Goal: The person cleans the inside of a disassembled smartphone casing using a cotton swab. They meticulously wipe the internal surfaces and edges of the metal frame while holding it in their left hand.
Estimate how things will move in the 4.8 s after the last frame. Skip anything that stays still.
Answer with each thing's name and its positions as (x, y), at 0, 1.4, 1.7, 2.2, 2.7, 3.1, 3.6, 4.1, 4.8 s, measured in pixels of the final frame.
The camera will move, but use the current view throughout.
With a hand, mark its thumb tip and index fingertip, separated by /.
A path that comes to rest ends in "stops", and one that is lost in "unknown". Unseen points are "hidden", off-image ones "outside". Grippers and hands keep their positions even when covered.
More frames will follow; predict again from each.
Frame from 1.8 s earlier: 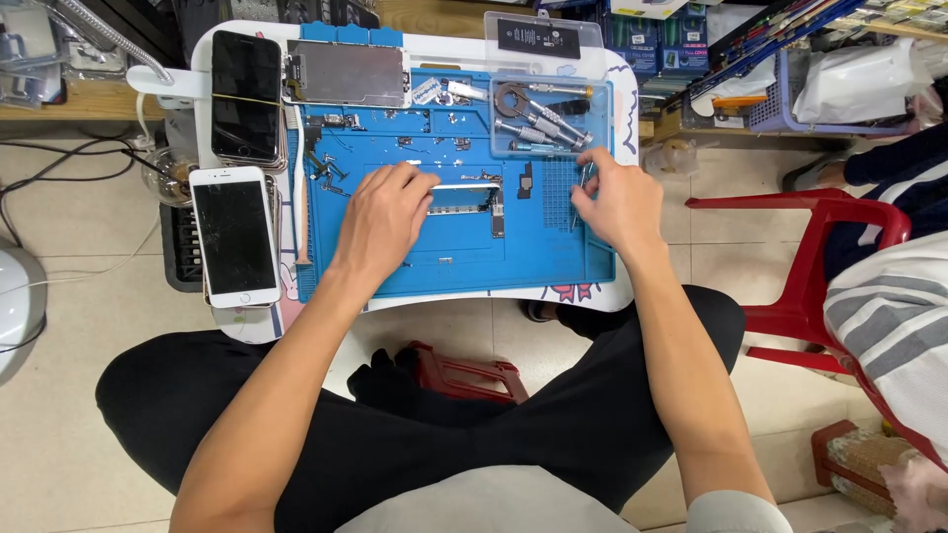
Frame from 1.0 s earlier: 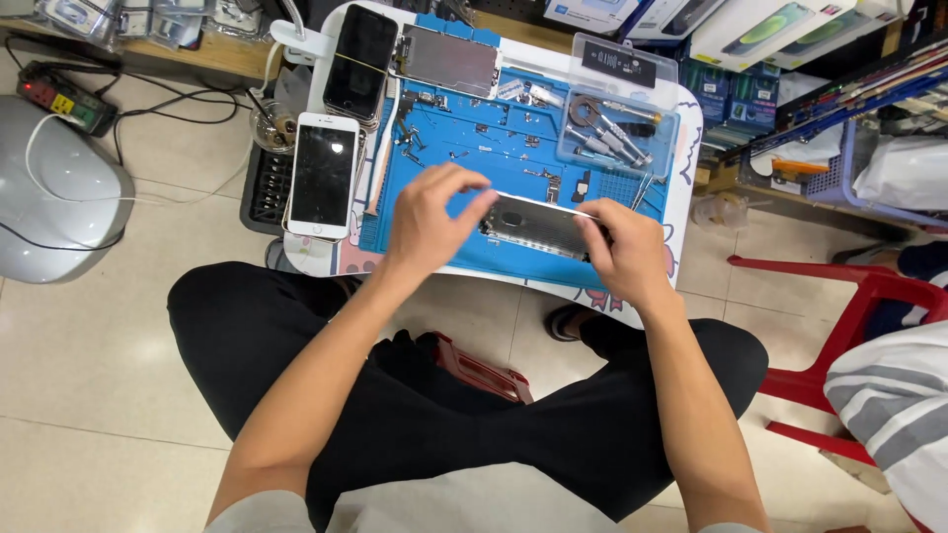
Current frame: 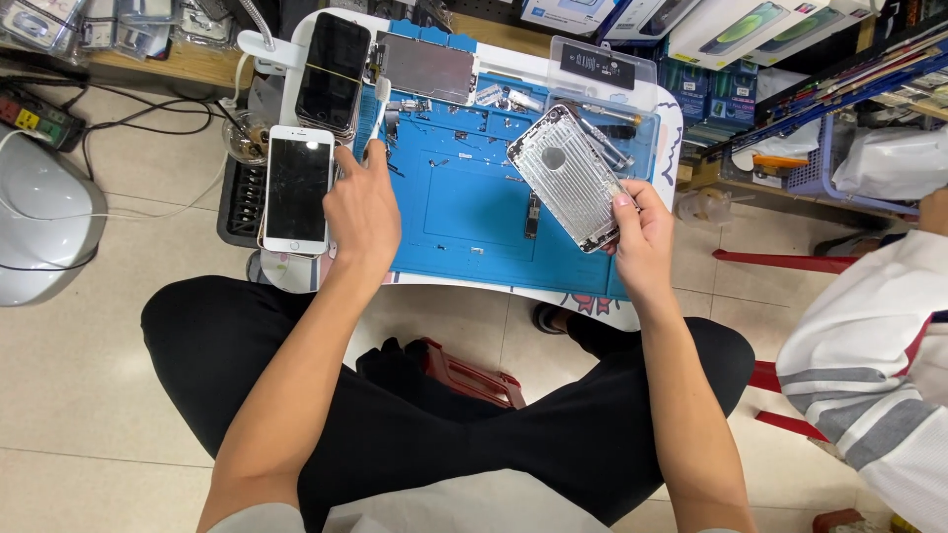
silver smartphone back casing: (570, 178) (508, 217) (505, 235) (503, 234) (500, 234) (489, 235) (492, 244) (491, 245) (482, 231)
small white cleaning brush: (375, 133) (637, 162) (549, 204) (561, 202) (551, 217) (564, 214) (567, 214) (568, 213) (560, 217)
left hand: (375, 183)/(370, 161) (522, 235)/(542, 207) (512, 215)/(527, 200) (506, 220)/(512, 200) (493, 206)/(511, 187) (487, 199)/(518, 196) (494, 199)/(532, 218) (490, 203)/(528, 215) (484, 190)/(511, 201)
right hand: (621, 195)/(607, 192) (643, 177)/(606, 168) (558, 214)/(561, 216) (571, 210)/(567, 211) (555, 224)/(555, 229) (569, 219)/(565, 225) (572, 218)/(569, 223) (572, 218)/(568, 223) (566, 222)/(559, 226)

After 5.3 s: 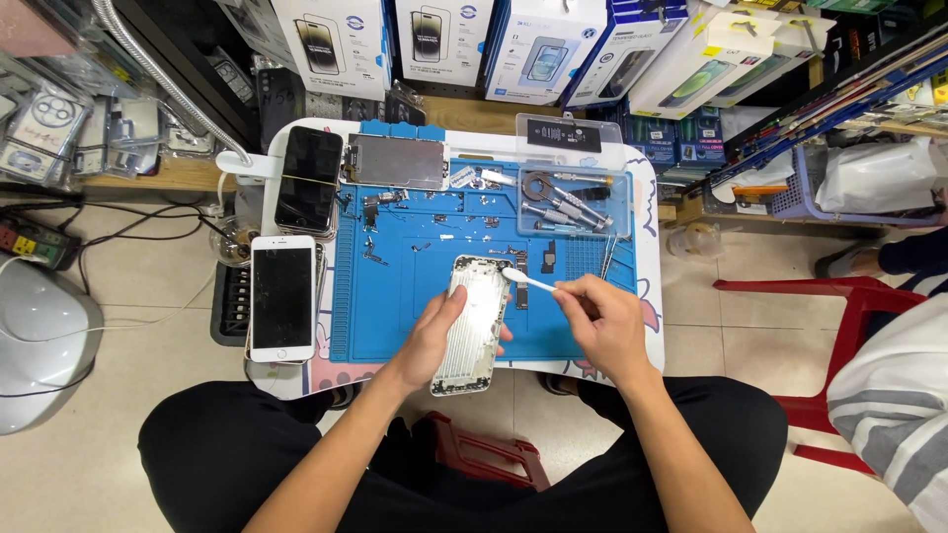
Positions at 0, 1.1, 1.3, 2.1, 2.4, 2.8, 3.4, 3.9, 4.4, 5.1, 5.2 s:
silver smartphone back casing: (471, 324) (483, 312) (479, 310) (469, 306) (460, 304) (466, 316) (447, 300) (444, 302) (424, 290) (458, 301) (463, 298)
small white cleaning brush: (551, 289) (524, 298) (520, 298) (513, 293) (506, 295) (513, 294) (502, 307) (489, 293) (496, 312) (505, 307) (509, 301)
left hand: (462, 284)/(497, 299) (477, 293)/(489, 250) (475, 295)/(488, 250) (478, 285)/(480, 247) (465, 277)/(471, 247) (466, 292)/(485, 256) (437, 270)/(455, 241) (431, 277)/(453, 242) (401, 269)/(435, 228) (434, 272)/(474, 238) (463, 286)/(483, 243)
right hand: (556, 291)/(552, 295) (523, 300)/(520, 312) (523, 300)/(518, 312) (521, 295)/(537, 332) (515, 294)/(534, 336) (522, 292)/(538, 337) (510, 305)/(542, 348) (497, 289)/(513, 340) (506, 308)/(524, 356) (512, 306)/(499, 314) (516, 302)/(503, 314)

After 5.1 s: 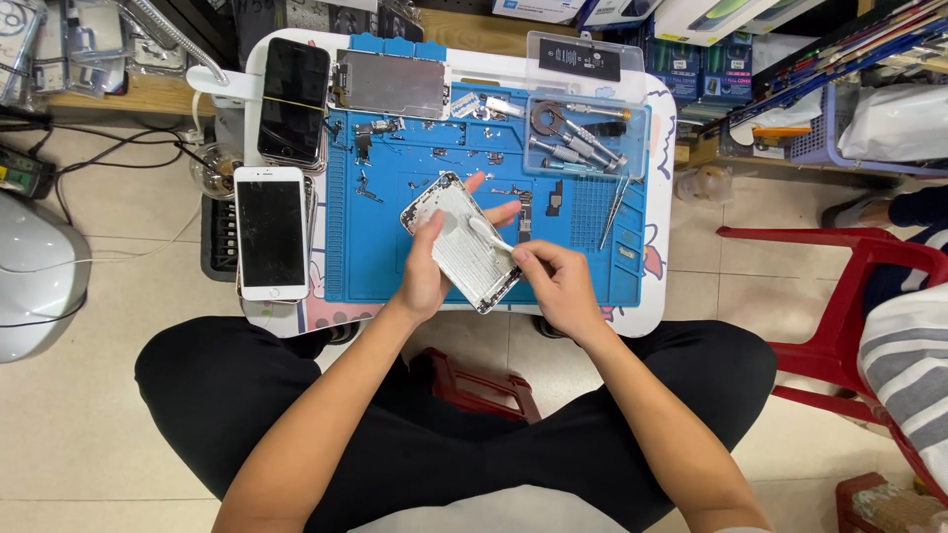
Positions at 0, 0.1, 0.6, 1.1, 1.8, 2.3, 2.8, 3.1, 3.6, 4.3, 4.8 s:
silver smartphone back casing: (462, 243) (468, 239) (452, 231) (475, 255) (474, 254) (479, 255) stops
small white cleaning brush: (511, 250) (515, 244) (509, 241) (541, 222) stops
left hand: (437, 211)/(481, 175) (469, 227)/(490, 180) (456, 216)/(483, 197) (464, 228)/(510, 245) (466, 216)/(515, 256) (480, 219)/(523, 255) (482, 234)/(511, 229) (484, 231)/(516, 228) (482, 231)/(504, 228) (488, 238)/(509, 232) (488, 238)/(510, 233)
right hand: (518, 249)/(504, 257) (522, 245)/(508, 257) (521, 250)/(523, 250) (553, 225)/(549, 228) (555, 228)/(547, 227) (554, 228)/(547, 225) (548, 228)/(542, 227) (546, 230)/(541, 229) (552, 227)/(546, 228) stops

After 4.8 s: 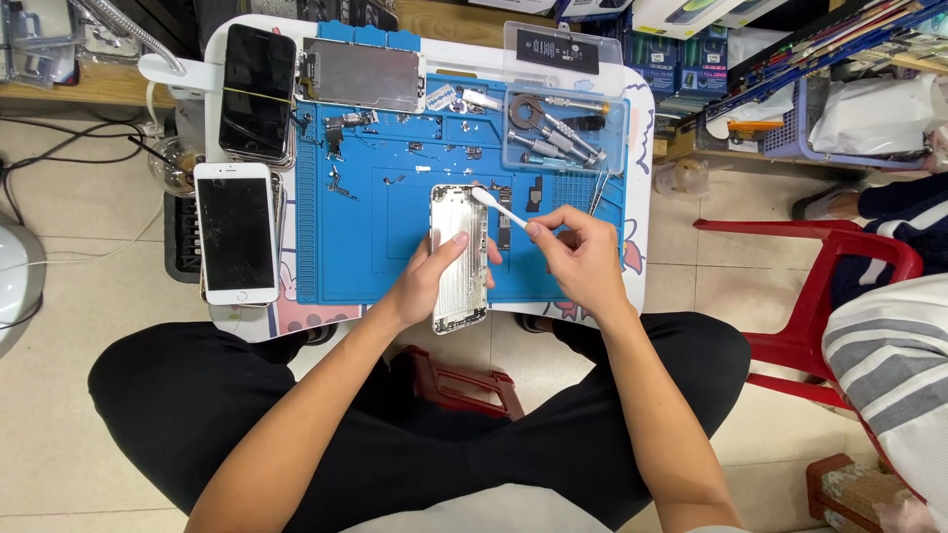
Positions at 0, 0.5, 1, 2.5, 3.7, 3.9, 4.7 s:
silver smartphone back casing: (459, 258) (458, 254) (444, 238) (435, 222) (465, 220) (461, 214) (431, 195)
small white cleaning brush: (521, 224) (535, 213) (516, 229) (506, 232) (552, 206) (520, 244) (512, 228)
left hand: (466, 237)/(489, 231) (450, 218)/(491, 233) (438, 208)/(471, 213) (414, 207)/(447, 191) (450, 213)/(490, 206) (451, 210)/(485, 202) (408, 184)/(454, 174)
right hand: (534, 227)/(528, 229) (550, 215)/(545, 214) (529, 229)/(525, 230) (519, 230)/(517, 231) (565, 205)/(562, 206) (529, 241)/(528, 243) (525, 228)/(520, 233)

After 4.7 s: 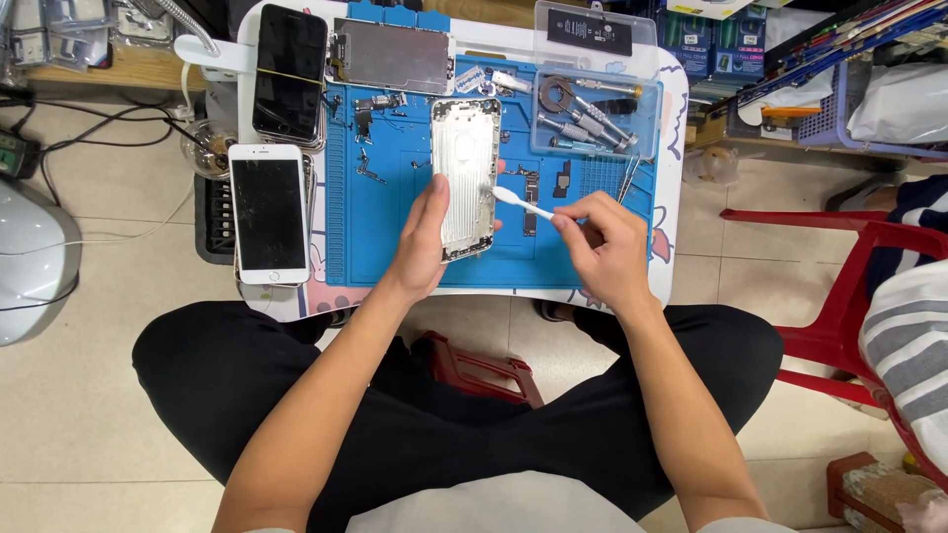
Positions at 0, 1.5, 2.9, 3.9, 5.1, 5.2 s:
silver smartphone back casing: (465, 178) (385, 139) (397, 149) stops
small white cleaning brush: (544, 213) (463, 250) (482, 241) (499, 223) (489, 231) (486, 236)
left hand: (444, 165)/(488, 156) (331, 160)/(374, 108) (344, 177)/(393, 113) (350, 165)/(392, 112) stops
right hand: (558, 213)/(552, 218) (471, 254)/(473, 261) (494, 241)/(494, 254) (513, 225)/(510, 235) (500, 233)/(499, 240) (495, 235)/(495, 244)

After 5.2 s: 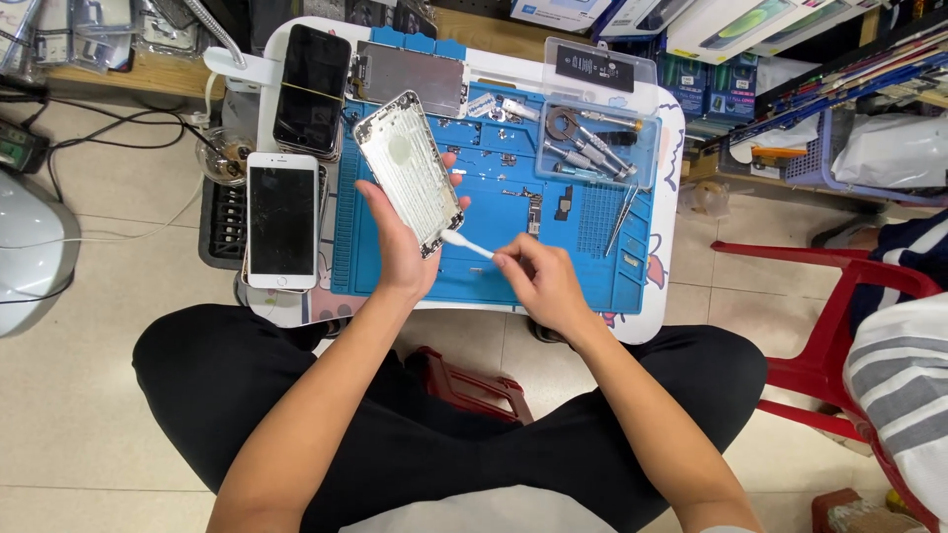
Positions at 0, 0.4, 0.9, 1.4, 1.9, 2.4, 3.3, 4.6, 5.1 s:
silver smartphone back casing: (409, 173) (414, 178) (437, 191) (455, 206) (474, 218) (488, 228) (501, 246) (506, 197) (496, 170)
small white cleaning brush: (489, 255) (488, 263) (516, 236) (514, 235) (540, 224) (558, 213) (542, 216) (595, 200) (519, 227)
left hand: (360, 184)/(405, 140) (368, 181)/(411, 145) (395, 185)/(428, 158) (418, 185)/(472, 180) (446, 189)/(496, 211) (464, 184)/(518, 231) (483, 192)/(530, 242) (458, 184)/(479, 162) (447, 186)/(465, 158)
right hand: (498, 254)/(497, 263) (497, 266)/(496, 271) (527, 241)/(526, 243) (524, 241)/(523, 243) (550, 228)/(546, 231) (570, 218)/(565, 219) (553, 222)/(548, 229) (583, 215)/(595, 189) (527, 239)/(523, 228)

